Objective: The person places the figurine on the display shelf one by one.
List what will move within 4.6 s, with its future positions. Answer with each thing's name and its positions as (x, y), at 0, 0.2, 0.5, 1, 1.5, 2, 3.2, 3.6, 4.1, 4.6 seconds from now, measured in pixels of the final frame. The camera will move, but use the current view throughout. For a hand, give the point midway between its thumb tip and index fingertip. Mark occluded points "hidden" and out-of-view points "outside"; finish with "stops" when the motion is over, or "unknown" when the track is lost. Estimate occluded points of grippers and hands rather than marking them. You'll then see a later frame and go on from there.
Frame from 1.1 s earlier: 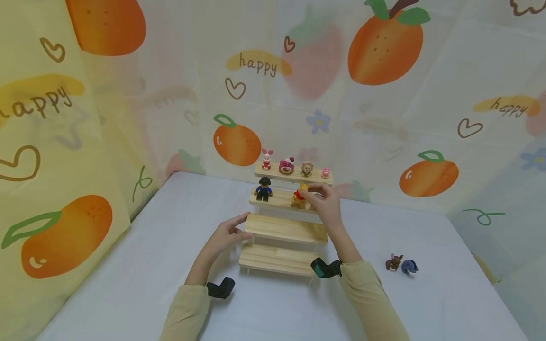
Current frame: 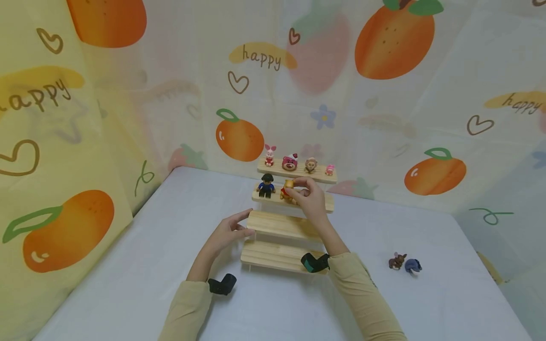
brown reindeer figurine: (397, 261) (397, 261) (397, 261) (397, 261) (397, 261) (397, 261) (395, 261) (397, 260) (394, 258) (392, 248)
right hand: (284, 185) (286, 184) (292, 187) (315, 199) (366, 216) (392, 239) (387, 256) (389, 253) (387, 251) (386, 242)

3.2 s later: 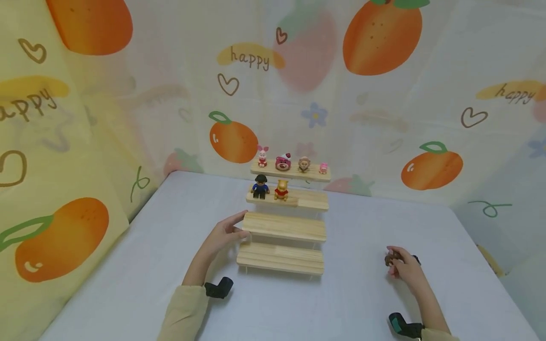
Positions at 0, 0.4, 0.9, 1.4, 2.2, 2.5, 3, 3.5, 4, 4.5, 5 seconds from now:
brown reindeer figurine: (391, 259) (392, 257) (389, 256) (387, 246) (374, 223) (358, 215) (335, 203) (319, 198) (310, 195) (305, 193) (304, 193)
right hand: (384, 253) (387, 250) (384, 249) (383, 239) (372, 219) (354, 211) (330, 198) (316, 196) (306, 189) (301, 187) (300, 187)

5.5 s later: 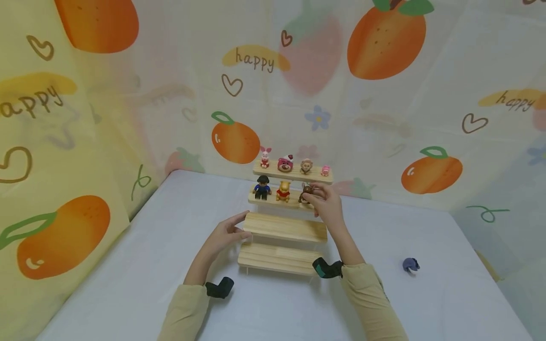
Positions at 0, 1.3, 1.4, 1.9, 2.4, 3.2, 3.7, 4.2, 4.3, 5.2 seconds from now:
blue-gray figurine: (410, 265) (410, 265) (410, 265) (410, 265) (410, 265) (410, 264) (410, 263) (405, 252) (403, 248) (356, 209)
right hand: (300, 188) (359, 210) (369, 213) (404, 233) (413, 247) (403, 260) (402, 259) (397, 249) (395, 245) (353, 209)

